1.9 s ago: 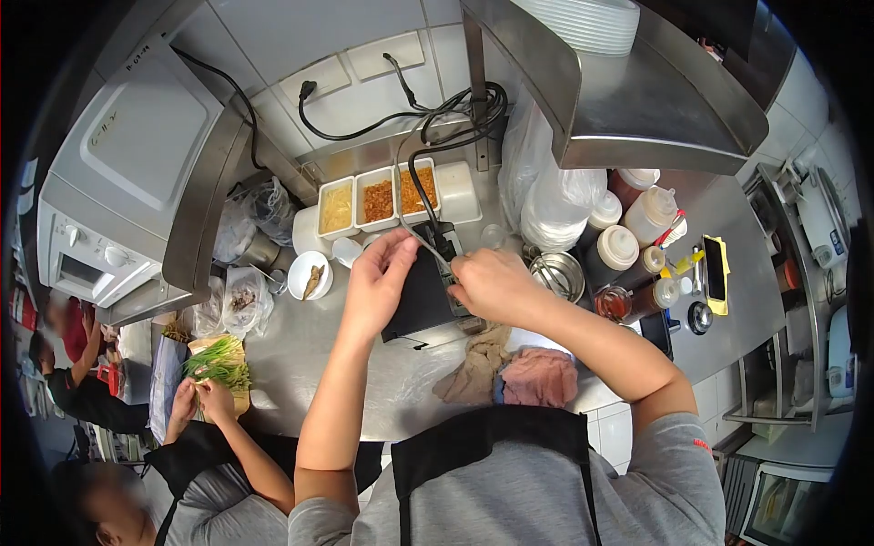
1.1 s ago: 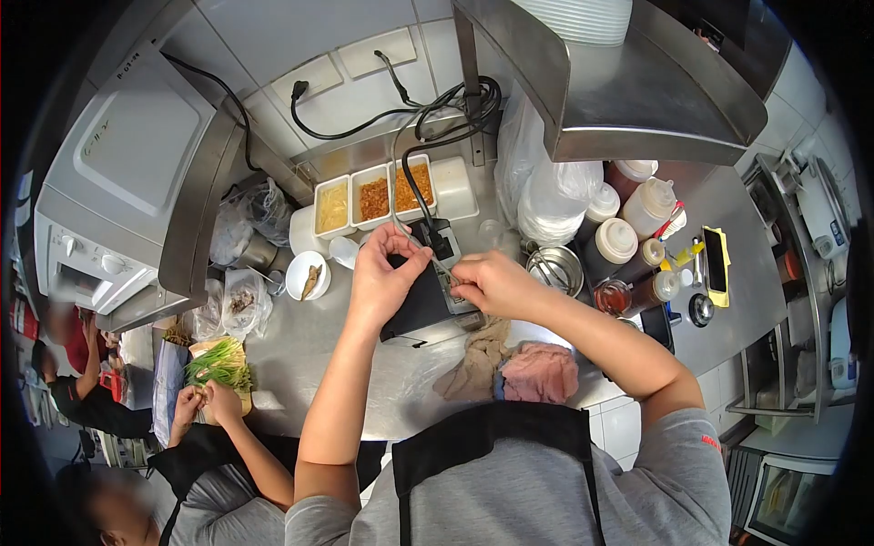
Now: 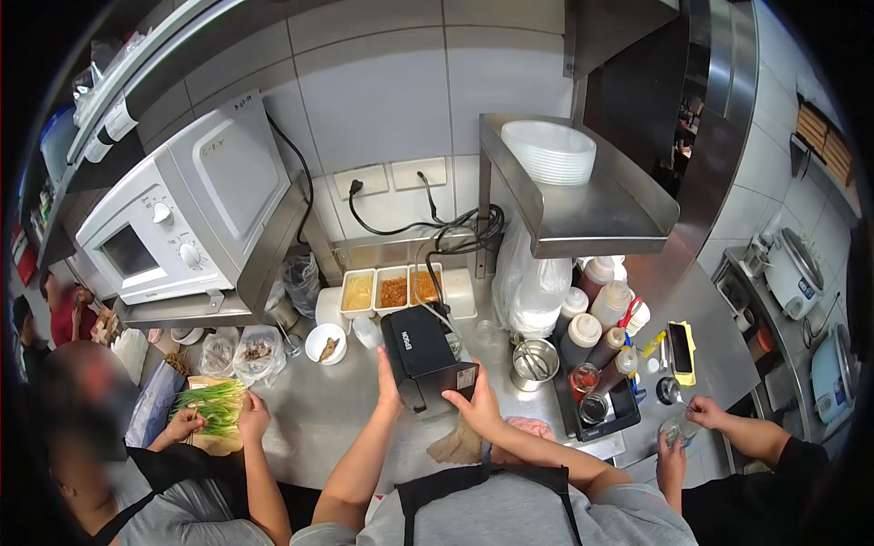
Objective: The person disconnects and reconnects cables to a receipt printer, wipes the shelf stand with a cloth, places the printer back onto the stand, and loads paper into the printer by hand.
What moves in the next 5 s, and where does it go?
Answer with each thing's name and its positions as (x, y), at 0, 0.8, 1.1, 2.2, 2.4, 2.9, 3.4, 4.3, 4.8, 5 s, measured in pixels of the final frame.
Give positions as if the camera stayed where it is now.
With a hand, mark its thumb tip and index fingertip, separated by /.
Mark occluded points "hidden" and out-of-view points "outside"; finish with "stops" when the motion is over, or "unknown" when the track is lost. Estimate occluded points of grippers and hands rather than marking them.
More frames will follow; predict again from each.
black Epson receipt printer: (427, 358) (402, 139) (475, 67) (541, 97) (539, 96) (525, 92) stops
left hand: (379, 348)/(401, 336) (261, 181)/(361, 146) (412, 45)/(421, 40) (524, 55)/(504, 53) (520, 54)/(499, 54) (508, 54)/(487, 52) (417, 125)/(410, 128) (514, 137)/(503, 120) (517, 150)/(514, 133) (514, 157)/(515, 139)
right hand: (445, 392)/(472, 358) (476, 79)/(460, 125) (513, 34)/(490, 50) (600, 72)/(594, 100) (587, 83)/(577, 107) (570, 94)/(582, 110) (588, 91)/(589, 103) (572, 107)/(575, 128) (576, 105)/(573, 121) (584, 106)/(579, 119)

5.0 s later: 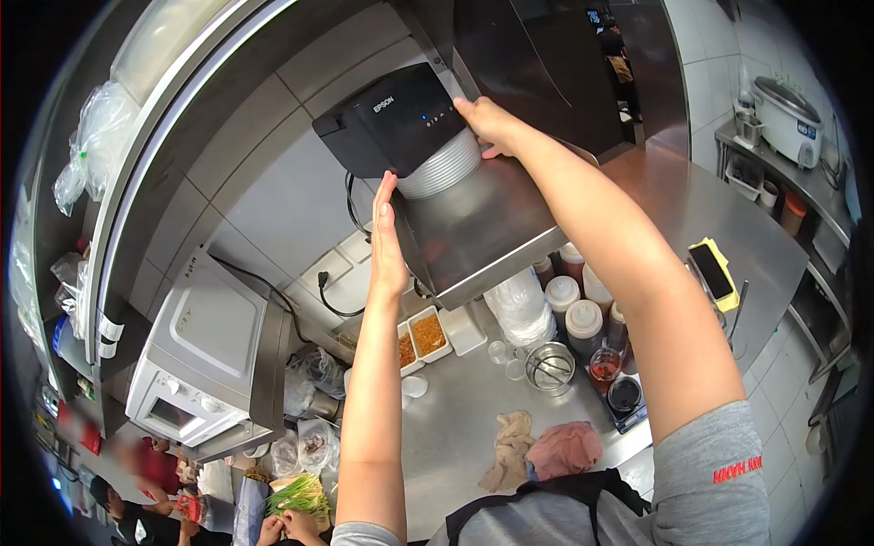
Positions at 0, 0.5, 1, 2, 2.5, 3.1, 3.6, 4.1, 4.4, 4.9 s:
left hand: (393, 212)/(392, 189) (425, 218)/(409, 202) (383, 208)/(408, 201) (327, 120)/(313, 136) (335, 112)/(310, 128) (344, 117)/(320, 132) (331, 172)/(314, 163) (356, 171)/(356, 150) (380, 163)/(379, 153) (363, 165)/(358, 160)
right hand: (454, 99)/(466, 111) (461, 106)/(480, 113) (460, 113)/(474, 122) (398, 175)/(445, 85) (408, 161)/(451, 75) (428, 79)/(484, 71) (473, 58)/(489, 84) (468, 63)/(473, 90) (466, 66)/(476, 88) (468, 63)/(475, 80)

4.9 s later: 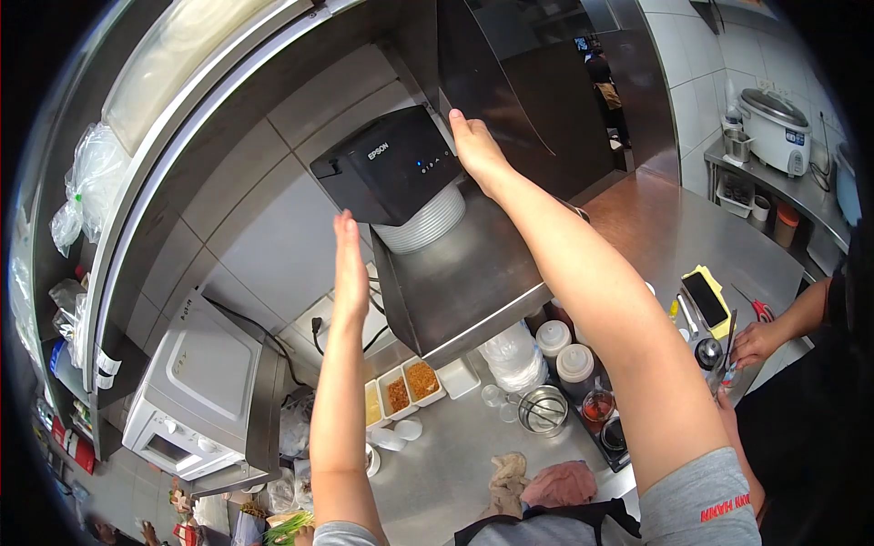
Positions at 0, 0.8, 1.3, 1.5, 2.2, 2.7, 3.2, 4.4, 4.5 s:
left hand: (349, 222)/(346, 213) (323, 178)/(348, 140) (326, 178)/(345, 142) (329, 175)/(349, 138) (327, 166)/(355, 136) (292, 135)/(309, 125) (273, 136)/(263, 132) (373, 111)/(375, 104) (344, 104)/(348, 101)
right hand: (452, 111)/(461, 127) (453, 112)/(458, 127) (453, 111)/(458, 128) (451, 112)/(456, 127) (432, 124)/(444, 135) (433, 124)/(443, 138) (430, 126)/(443, 133) (397, 120)/(387, 91) (385, 121)/(363, 105)

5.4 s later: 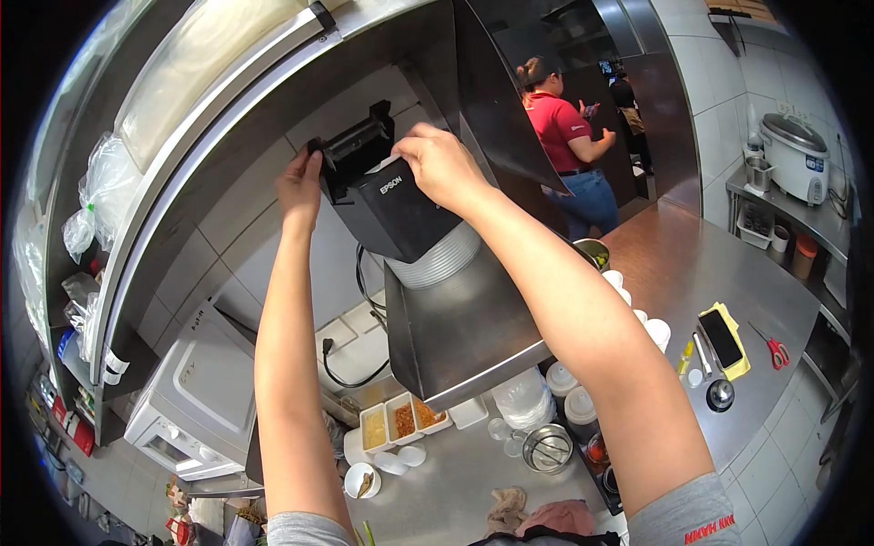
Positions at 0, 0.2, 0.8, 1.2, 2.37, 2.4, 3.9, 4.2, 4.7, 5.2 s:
white slip of receipt paper: (385, 162) (386, 163) (384, 165) (381, 164) (411, 101) (412, 101) (414, 102) (415, 134) (507, 262) (505, 264)
left hand: (317, 154)/(310, 141) (345, 188)/(344, 164) (351, 200)/(350, 177) (351, 199)/(350, 176) (350, 199)/(344, 173) (349, 200)/(342, 172) (368, 327)/(401, 349) (369, 326)/(403, 349) (375, 324)/(396, 346) (384, 320)/(394, 333)
right hand: (405, 151)/(400, 152) (409, 153)/(402, 155) (408, 154)/(400, 156) (409, 158)/(399, 159) (444, 100)/(437, 93) (444, 101)/(436, 94) (447, 98)/(441, 91) (451, 106)/(437, 108) (487, 207)/(482, 188) (479, 225)/(476, 191)

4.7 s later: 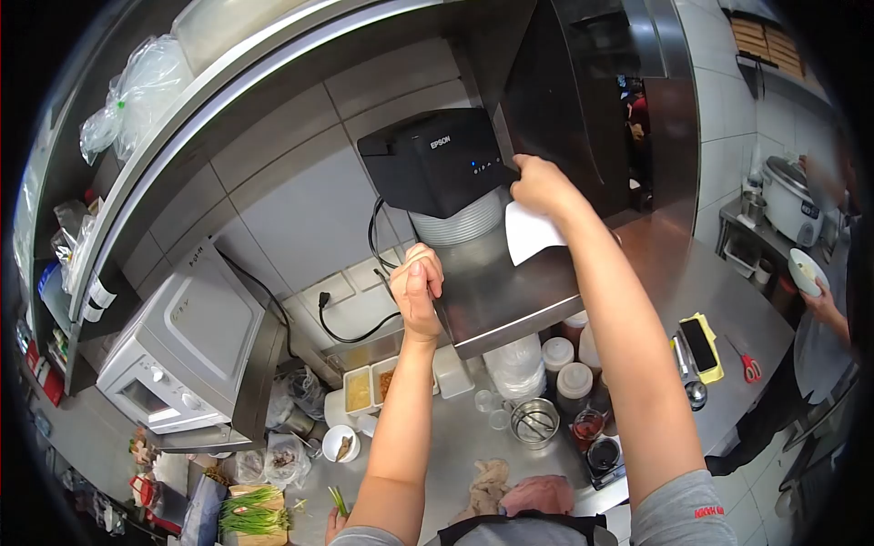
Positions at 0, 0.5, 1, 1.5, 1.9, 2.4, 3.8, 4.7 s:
white slip of receipt paper: (529, 233) (525, 236) (526, 241) (527, 243) (520, 254) (522, 251) (521, 241) (515, 240)
left hand: (419, 264)/(430, 290) (429, 260)/(431, 276) (421, 229)/(434, 203) (424, 237)/(435, 203) (399, 240)/(401, 223) (401, 236)/(387, 217) (450, 206)/(382, 174) (364, 250)/(355, 244)
right hand: (520, 181)/(515, 163) (509, 196)/(507, 166) (512, 204)/(507, 171) (511, 204)/(504, 170) (487, 221)/(480, 216) (493, 215)/(490, 205) (507, 199)/(504, 167) (472, 197)/(506, 160)

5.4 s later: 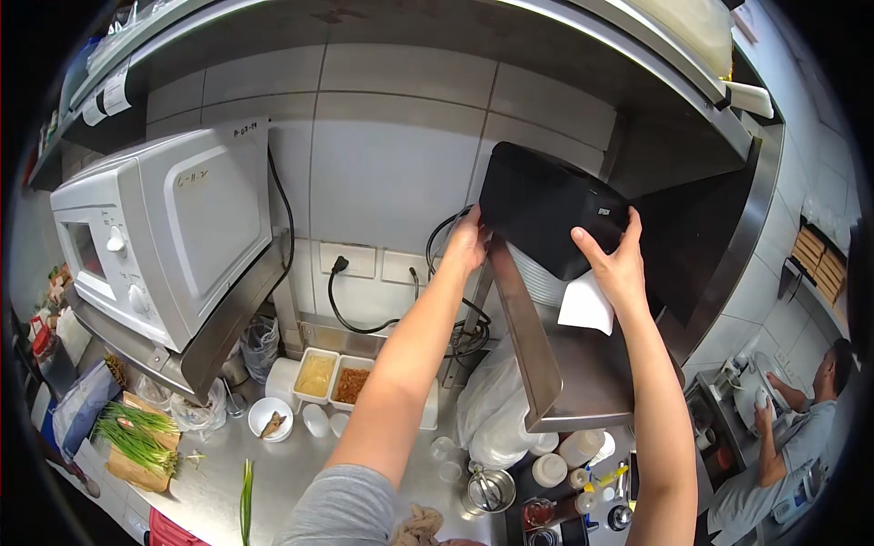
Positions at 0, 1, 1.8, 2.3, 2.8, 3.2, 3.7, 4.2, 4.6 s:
black Epson receipt printer: (550, 209) (549, 209) (552, 209) (569, 219) (579, 219) (526, 194) (529, 193) (533, 190) (525, 194)
white slip of receipt paper: (586, 306) (584, 311) (584, 313) (589, 309) (585, 306) (607, 291) (613, 287) stops
black power cable: (444, 225) (439, 229) (395, 323) (389, 356) stops
left hand: (482, 202)/(492, 206) (494, 229)/(501, 231) (342, 270)/(334, 276) (505, 217)/(477, 169) (596, 252)/(601, 182) (589, 257)/(583, 185) stops
right hand: (575, 230)/(632, 208) (574, 237)/(629, 212) (574, 241)/(629, 213) (600, 270)/(607, 255) (605, 257)/(600, 249) (613, 248)/(601, 242) (617, 245)/(611, 239) (616, 243)/(611, 238) (620, 250)/(612, 239)

